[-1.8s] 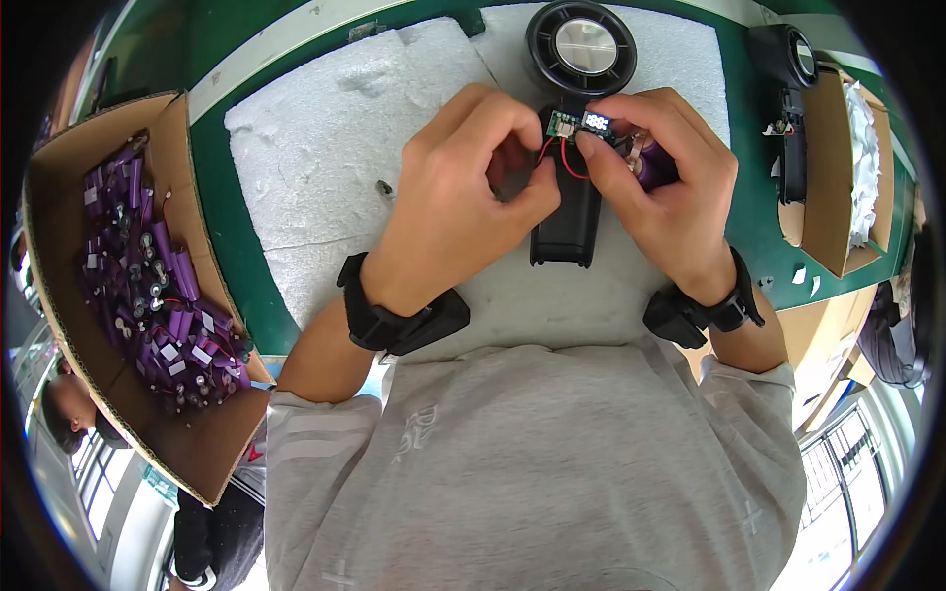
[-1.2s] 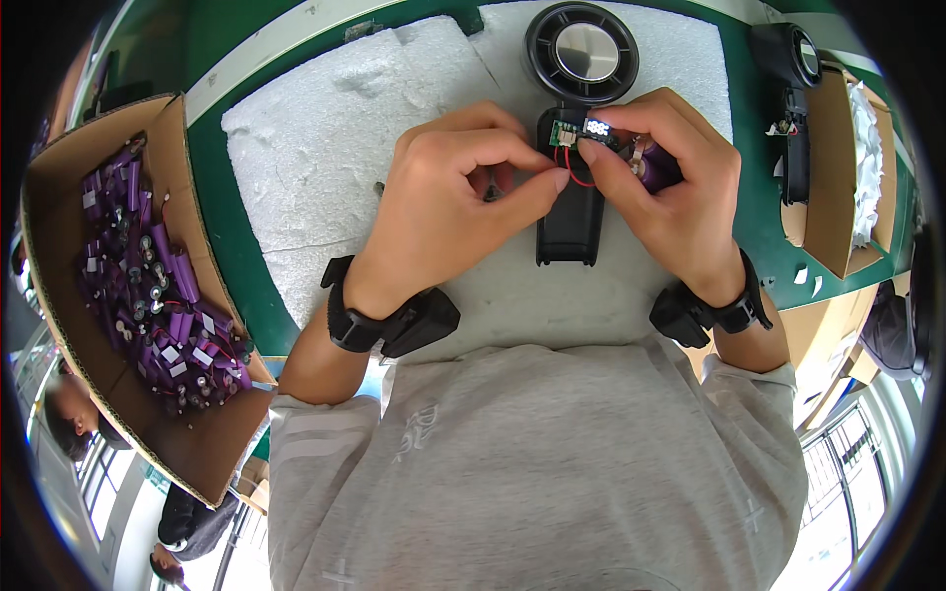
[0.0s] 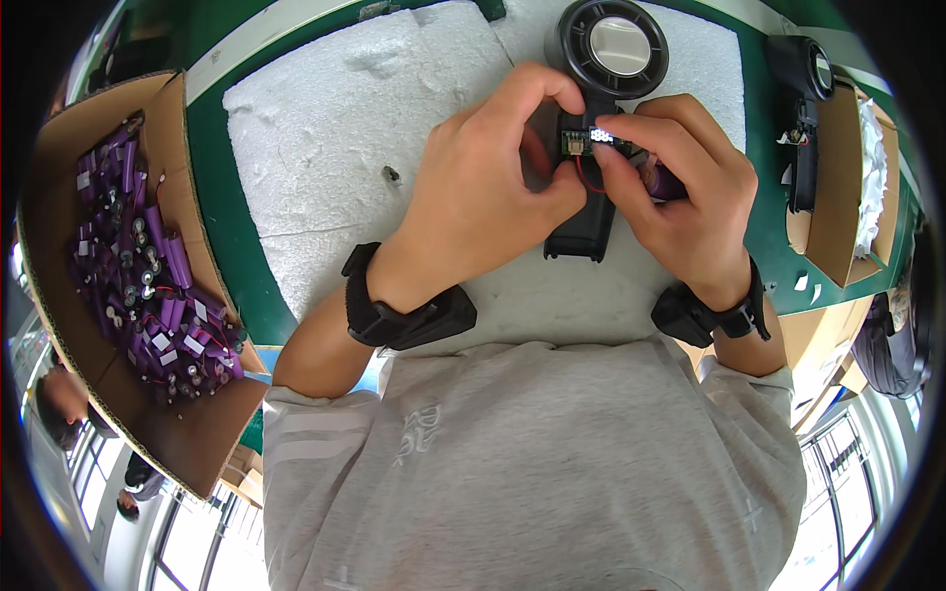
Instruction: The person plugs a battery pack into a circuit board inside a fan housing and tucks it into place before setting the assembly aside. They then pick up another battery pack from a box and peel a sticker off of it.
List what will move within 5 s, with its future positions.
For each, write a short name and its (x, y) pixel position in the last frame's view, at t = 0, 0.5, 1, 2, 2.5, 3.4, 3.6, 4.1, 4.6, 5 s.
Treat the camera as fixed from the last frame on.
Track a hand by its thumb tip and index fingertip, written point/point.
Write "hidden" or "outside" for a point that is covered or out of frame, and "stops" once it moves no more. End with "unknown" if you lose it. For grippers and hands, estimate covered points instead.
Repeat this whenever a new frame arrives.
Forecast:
black handheld fan housing: (597, 126) (595, 126) (592, 125) (556, 80) (553, 86) (562, 78) (562, 75) (559, 79) stops
green circuit board with display: (593, 140) (605, 141) (595, 151) (554, 101) (553, 105) (563, 91) (560, 91) (562, 91) (551, 103) (557, 99)
purple battery pack: (664, 177) (667, 171) (669, 194) (635, 127) (626, 134) (625, 134) (627, 133) (630, 136) (650, 134) (650, 134)
left hand: (554, 171)/(567, 107) (560, 149)/(594, 119) (556, 142)/(603, 129) (519, 130)/(565, 86) (524, 128)/(565, 88) (542, 116)/(579, 79) (538, 113)/(576, 77) (538, 117)/(577, 81) (525, 124)/(566, 84) (534, 127)/(571, 89)
right hand: (611, 150)/(608, 122) (609, 147)/(618, 130) (628, 222)/(615, 158) (660, 155)/(664, 132) (655, 152)/(652, 137) (659, 140)/(663, 135) (661, 133)/(665, 135) (659, 136)/(663, 127) (761, 99)/(762, 105) (754, 129)/(772, 74)

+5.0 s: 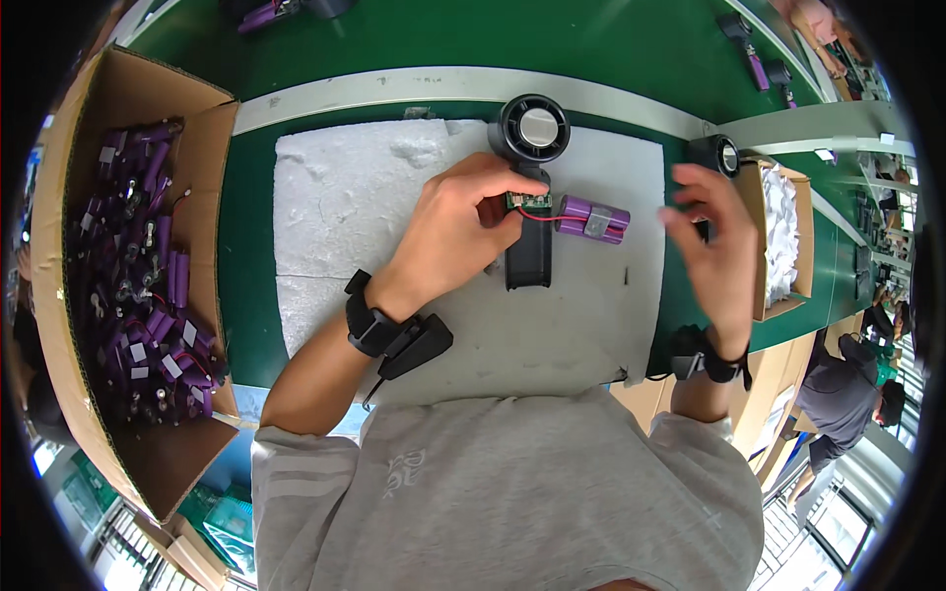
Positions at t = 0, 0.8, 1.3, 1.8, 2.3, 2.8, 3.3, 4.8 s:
purple battery pack: (593, 220) (592, 265) (617, 225) (582, 288) (539, 274) (534, 266) (534, 268) (535, 251)
left hand: (510, 221)/(540, 194) (511, 220)/(539, 188) (511, 227)/(533, 185) (508, 225)/(535, 188) (502, 225)/(537, 194) (495, 221)/(541, 192) (493, 222)/(538, 196) (525, 246)/(540, 192)
right hand: (667, 214)/(680, 172) (584, 304)/(558, 227) (679, 253)/(565, 186) (593, 361)/(566, 241) (541, 320)/(535, 238) (538, 313)/(533, 240) (545, 306)/(539, 254) (533, 287)/(539, 212)

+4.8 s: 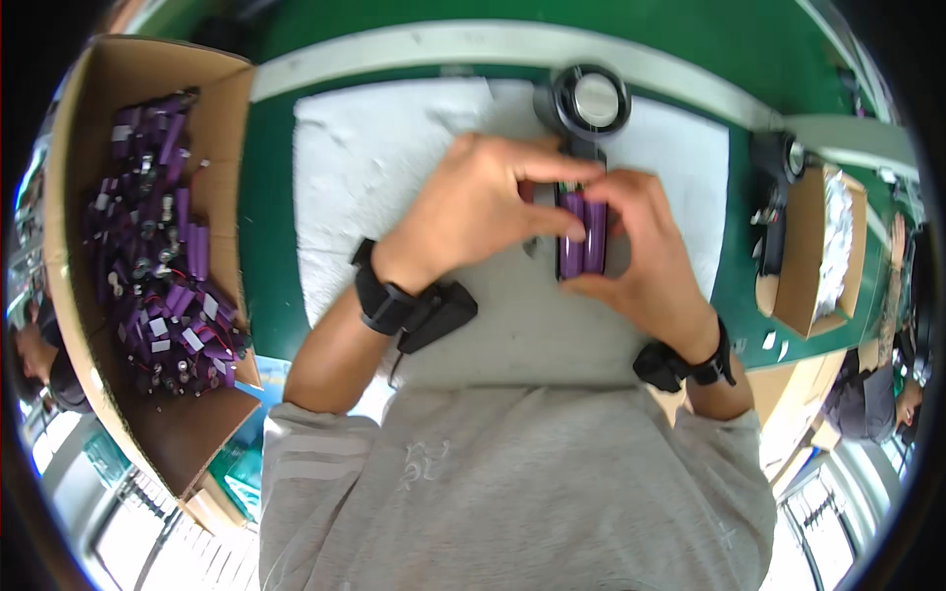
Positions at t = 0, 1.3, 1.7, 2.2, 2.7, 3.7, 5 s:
purple battery pack: hidden hidden hidden hidden hidden (606, 149) (594, 174)
white sticker backing: hidden hidden hidden hidden hidden (615, 160) (612, 182)
left hand: (573, 231)/(593, 173) (584, 169)/(595, 117) (326, 37)/(297, 20) (202, 70)/(195, 70) (186, 85)/(188, 75) (622, 148)/(610, 106) (607, 170)/(615, 123)
right hand: (578, 274)/(592, 197) (706, 99)/(733, 59) (616, 190)/(615, 182) (606, 186)/(606, 185) (609, 180)/(611, 180) (630, 160)/(622, 187) (608, 181)/(610, 202)

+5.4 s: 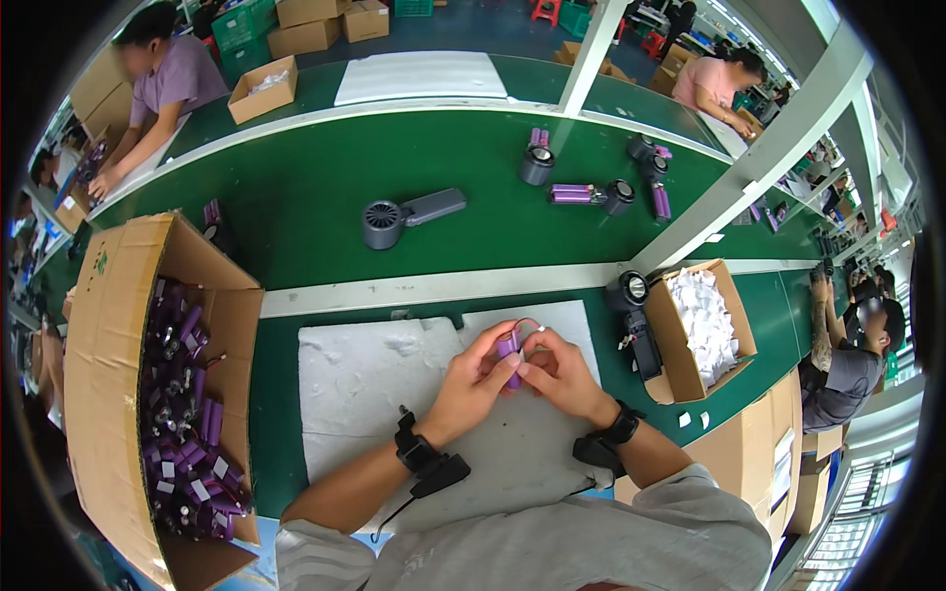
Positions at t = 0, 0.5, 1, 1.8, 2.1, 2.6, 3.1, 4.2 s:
purple battery pack: (508, 359) (518, 359) (514, 362) (514, 374) (503, 371) (499, 368) (499, 365) (474, 355)
black handheld fan housing: (637, 322) (637, 322) (637, 322) (637, 322) (637, 322) (637, 322) (637, 322) (608, 302)
left hand: (511, 360)/(512, 326) (521, 369)/(527, 329) (515, 363)/(521, 328) (517, 373)/(526, 338) (507, 365)/(516, 336) (504, 363)/(508, 332) (502, 370)/(506, 340) (471, 344)/(479, 325)
right hand: (518, 374)/(518, 350) (512, 380)/(510, 347) (524, 371)/(516, 334) (527, 376)/(512, 350) (515, 371)/(504, 345) (512, 370)/(501, 341) (509, 374)/(508, 372) (605, 295)/(610, 265)

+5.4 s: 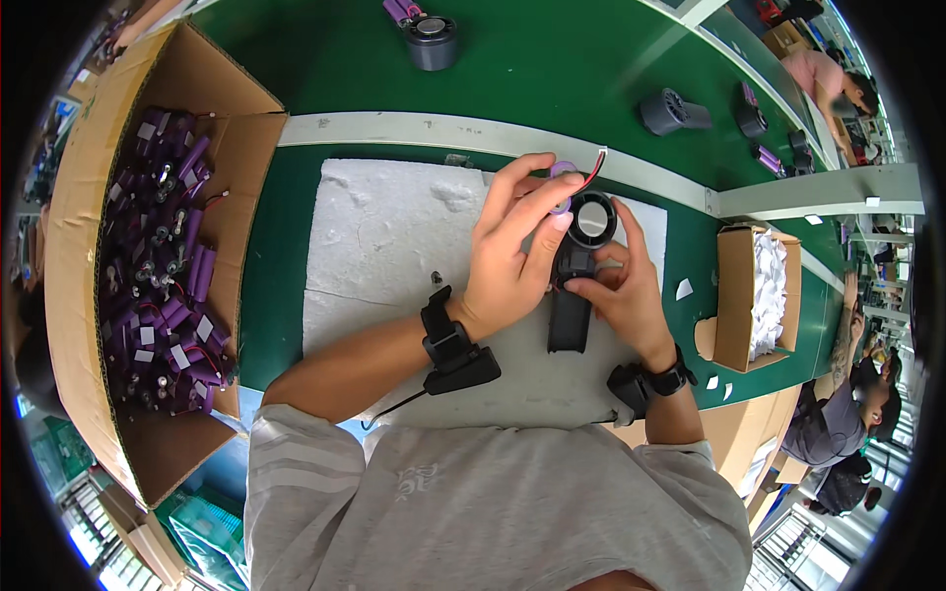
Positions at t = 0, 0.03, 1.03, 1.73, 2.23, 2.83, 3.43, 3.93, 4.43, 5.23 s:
purple battery pack: (562, 189) (565, 191) (594, 296) (590, 310) (621, 316) (612, 292) (616, 292) (617, 289) (614, 286) (610, 285)
green circuit board with display: hidden hidden (541, 274) (537, 257) (534, 255) (527, 264) (526, 266) (523, 262) (531, 260) (535, 264)
left hand: (563, 212)/(569, 174) (568, 218)/(576, 180) (546, 302)/(553, 262) (503, 280)/(547, 275) (533, 286)/(553, 269) (549, 285)/(550, 279) (542, 287)/(549, 278) (537, 291)/(551, 272) (529, 284)/(544, 240) (530, 282)/(554, 241)
right hand: (572, 285)/(603, 208) (571, 281)/(604, 205) (566, 286)/(583, 280) (564, 288)/(577, 287) (598, 317)/(597, 287) (574, 312)/(571, 282) (579, 280)/(581, 264) (572, 289)/(571, 271) stops

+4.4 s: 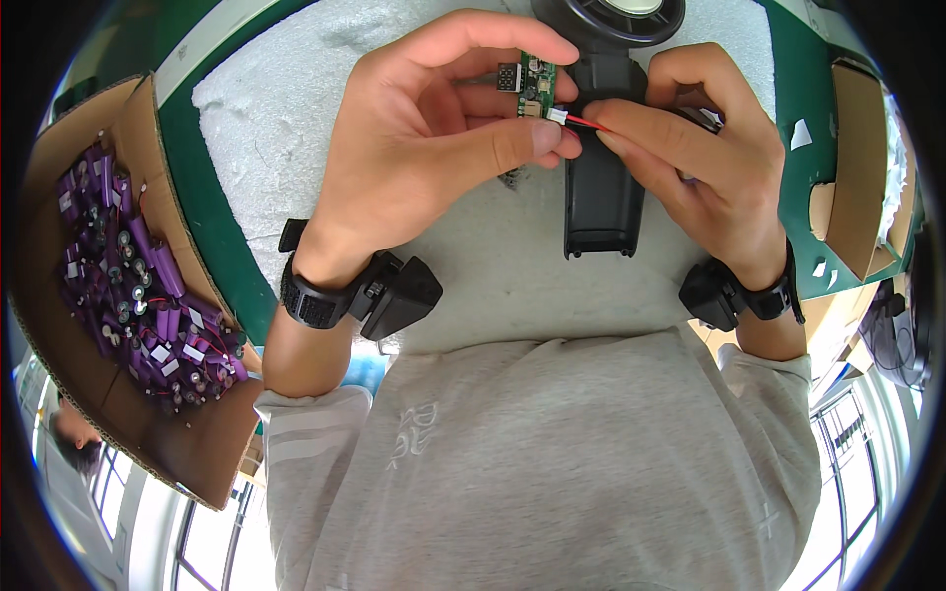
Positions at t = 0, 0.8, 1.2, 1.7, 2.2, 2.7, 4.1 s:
purple battery pack: (701, 126) (693, 122) (694, 126) (670, 160) (674, 156) (675, 150) (689, 144)
green circuit board with display: (534, 84) (545, 90) (570, 81) (609, 102) (613, 95) (606, 100) (604, 87)
left hand: (531, 131)/(542, 46) (535, 127)/(564, 45) (524, 131)/(551, 35) (548, 122)/(590, 72) (548, 112)/(598, 65) (541, 115)/(595, 71) (577, 136)/(610, 57)
right hand: (622, 136)/(603, 107) (626, 130)/(603, 98) (620, 143)/(609, 114) (617, 119)/(616, 61) stops

